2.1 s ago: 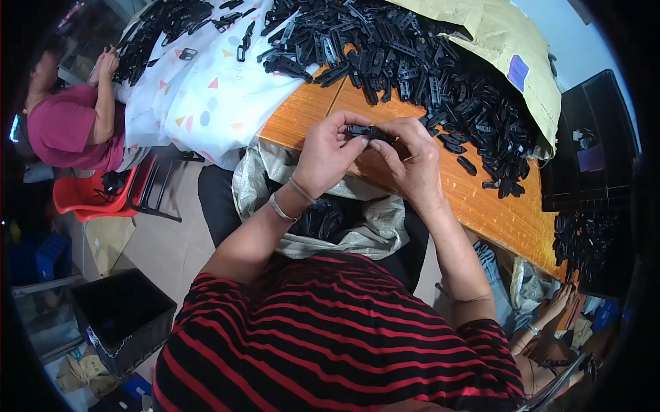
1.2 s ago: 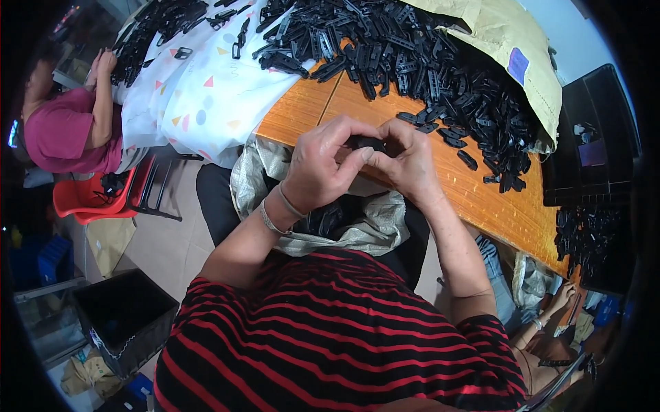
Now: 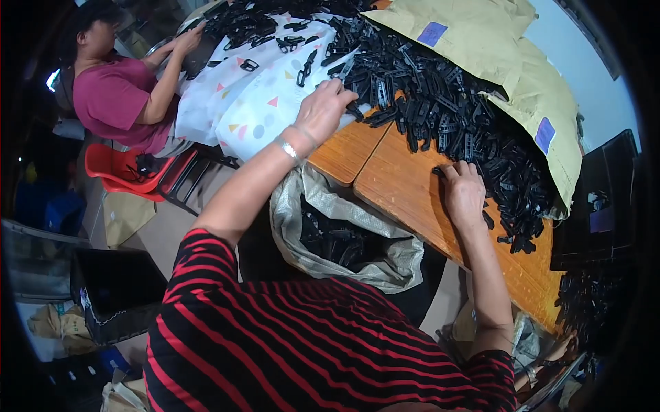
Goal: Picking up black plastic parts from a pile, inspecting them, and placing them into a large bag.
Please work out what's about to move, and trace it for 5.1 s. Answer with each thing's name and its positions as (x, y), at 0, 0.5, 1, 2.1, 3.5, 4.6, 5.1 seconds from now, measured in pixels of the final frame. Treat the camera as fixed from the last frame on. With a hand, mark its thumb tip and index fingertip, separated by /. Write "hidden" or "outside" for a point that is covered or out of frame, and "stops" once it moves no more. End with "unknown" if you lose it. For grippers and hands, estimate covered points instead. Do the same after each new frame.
long black plastic clip base: hidden (342, 108) (399, 161) (383, 160) hidden hidden hidden
short black plastic clip lever: (438, 171) (428, 184) (411, 163) (394, 170) hidden hidden hidden
short black plastic clip lever: hidden hidden hidden hidden (461, 188) (413, 157) (408, 162)
left hand: (342, 105)/(352, 95) (336, 109)/(340, 104) (402, 172)/(405, 161) (385, 172)/(389, 148) (366, 156)/(367, 146) (399, 166)/(397, 147) (399, 166)/(395, 137)
right hand: (448, 178)/(447, 169) (435, 189)/(437, 181) (408, 171)/(410, 163) (395, 179)/(398, 166) (462, 193)/(465, 185) (414, 165)/(418, 155) (409, 172)/(412, 159)

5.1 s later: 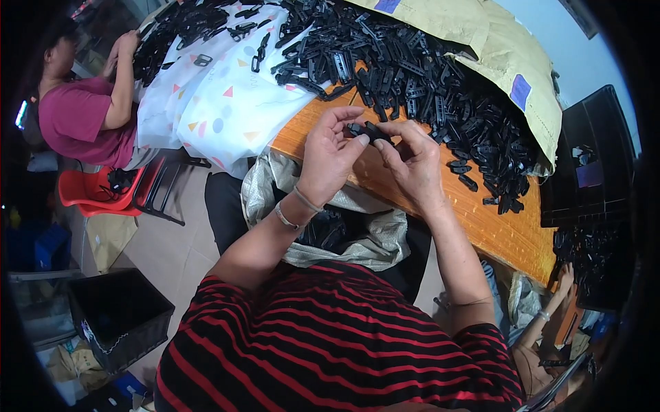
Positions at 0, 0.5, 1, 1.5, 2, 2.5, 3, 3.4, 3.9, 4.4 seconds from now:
short black plastic clip lever: (376, 133) (375, 147) (368, 148) hidden hidden hidden hidden hidden hidden hidden
long black plastic clip base: hidden hidden hidden hidden hidden (334, 108) (363, 135) (350, 138) (347, 136) (348, 143)
short black plastic clip lever: hidden hidden hidden hidden (442, 139) (424, 135) (374, 135) (365, 141) (364, 140) (359, 147)
left hand: (367, 138)/(359, 109) (369, 151)/(370, 116) (366, 154)/(363, 113) (342, 194)/(344, 188) (315, 95)/(321, 86) (326, 114)/(327, 106) (357, 151)/(360, 142) (355, 148)/(356, 133) (353, 148)/(351, 131) (358, 157)/(353, 132)
right hand: (379, 143)/(380, 130) (362, 162)/(372, 137) (360, 157)/(371, 144) (390, 179)/(394, 175) (432, 141)/(446, 140) (411, 138)/(419, 141) (366, 139)/(367, 133) (366, 150)/(364, 140) (371, 148)/(370, 134) (357, 155)/(368, 137)

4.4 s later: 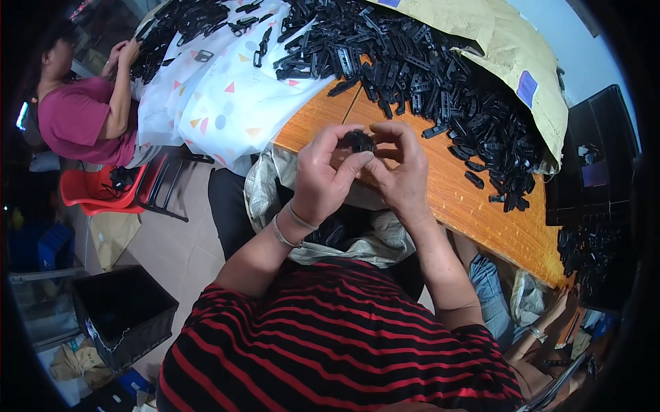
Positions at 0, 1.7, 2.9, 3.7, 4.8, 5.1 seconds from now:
long black plastic clip base: (342, 88) (357, 113) (365, 132) (370, 144) (368, 141) (351, 172)
short black plastic clip lever: hidden (411, 156) (408, 169) (386, 148) (386, 148) (366, 180)
left hand: (364, 153)/(359, 128) (346, 114)/(344, 109) (359, 135)/(361, 125) (366, 136)/(365, 133) (369, 151)/(371, 128) (352, 176)/(357, 158)
right hand: (363, 151)/(374, 133) (402, 160)/(426, 163) (418, 168)/(406, 151) (386, 154)/(382, 137) (373, 155)/(382, 142) (358, 191)/(371, 177)

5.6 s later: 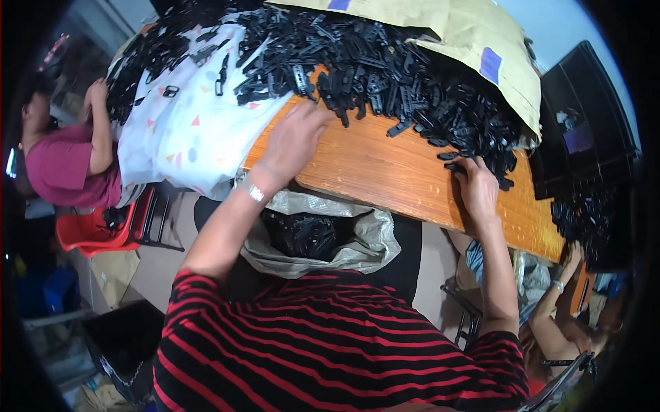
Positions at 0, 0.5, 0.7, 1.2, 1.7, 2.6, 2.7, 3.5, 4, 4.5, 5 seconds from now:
long black plastic clip base: hidden (343, 121) (340, 122) (342, 136) (342, 143) hidden hidden hidden hidden hidden hidden
short black plastic clip lever: (455, 167) (427, 161) (407, 153) (359, 140) (352, 148) hidden hidden hidden hidden hidden hidden
long black plastic clip base: (399, 128) (399, 128) (399, 128) (399, 128) (399, 128) (399, 128) (399, 128) (354, 140) (345, 141) (346, 143) (355, 157)
short black plastic clip lever: hidden hidden hidden hidden hidden hidden (421, 125) (402, 145) (368, 144) (363, 146) (372, 160)
left hand: (322, 128)/(325, 119) (333, 120)/(333, 112) (343, 131)/(341, 115) (350, 150)/(345, 131) (356, 157)/(349, 130) (348, 168)/(344, 163) (380, 144)/(376, 136) (347, 144)/(349, 135) (356, 149)/(358, 135) (362, 154)/(363, 135) (366, 166)/(370, 143)
right hand: (460, 173)/(460, 161) (430, 169)/(429, 153) (412, 162)/(413, 149) (362, 152)/(363, 140) (355, 153)/(362, 133) (418, 143)/(419, 139) (426, 132)/(425, 126) (399, 150)/(405, 141) (371, 152)/(367, 136) (369, 156)/(365, 139) (364, 174)/(373, 156)

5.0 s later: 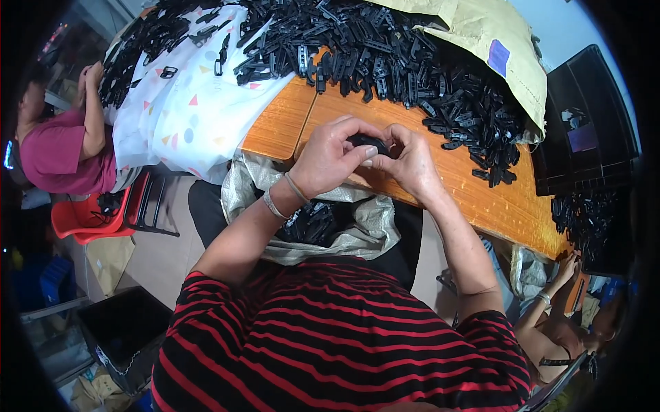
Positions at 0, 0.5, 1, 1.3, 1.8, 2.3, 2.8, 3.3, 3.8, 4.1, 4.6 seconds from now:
long black plastic clip base: hidden hidden hidden hidden hidden hidden hidden (312, 103) (302, 110) (297, 113) (312, 114)
short black plastic clip lever: (481, 174) (481, 174) (481, 174) (481, 174) (481, 174) (481, 174) (451, 147) (438, 160) (426, 152) (346, 132) (333, 114)
left hand: (371, 151)/(376, 128) (360, 147)/(365, 131) (361, 150)/(369, 135) (368, 154)/(371, 130) (364, 159)/(371, 129) (330, 183)/(336, 169) (304, 88)/(313, 79) (303, 101)/(308, 93) (290, 107)/(296, 101) (285, 114)/(298, 95) (323, 119)/(317, 96)
right hand: (368, 159)/(377, 142) (381, 143)/(385, 132) (373, 148)/(376, 136) (368, 155)/(375, 143) (364, 161)/(375, 151) (384, 179)/(391, 166) (458, 151)/(456, 143) (442, 171)/(444, 154) (424, 161)/(430, 150) (351, 138)/(350, 122) (334, 123)/(336, 110)

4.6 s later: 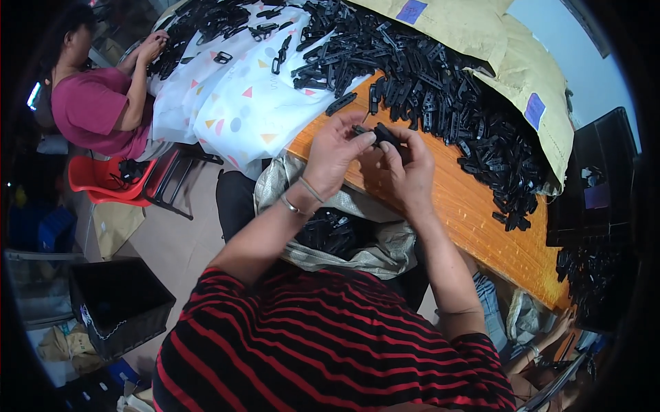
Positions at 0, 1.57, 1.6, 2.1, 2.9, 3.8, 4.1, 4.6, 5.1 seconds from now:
long black plastic clip base: (362, 132) (354, 167) (352, 168) hidden hidden hidden hidden hidden hidden
short black plastic clip lever: (387, 137) (367, 169) (365, 171) hidden hidden hidden hidden hidden hidden
bunch of black plastic parts: hidden hidden hidden (424, 95) (395, 114) (422, 136) stops
long black plastic clip base: hidden hidden hidden hidden hidden (402, 146) (406, 151) (401, 151) (390, 151)
left hand: (372, 139)/(369, 116) (374, 174)/(372, 169) (369, 176)/(368, 173) (405, 147)/(410, 123) (381, 126)/(388, 99) (389, 147)/(402, 129) (392, 151)/(398, 140) (387, 153)/(391, 148) (376, 151)/(380, 143)
right hand: (380, 144)/(384, 133) (355, 187)/(370, 178) (352, 190)/(367, 181) (437, 114)/(449, 99) (389, 143)/(400, 108) (468, 154)/(464, 140) (464, 160)/(462, 153) (461, 170)/(459, 161) (456, 163)/(457, 155)

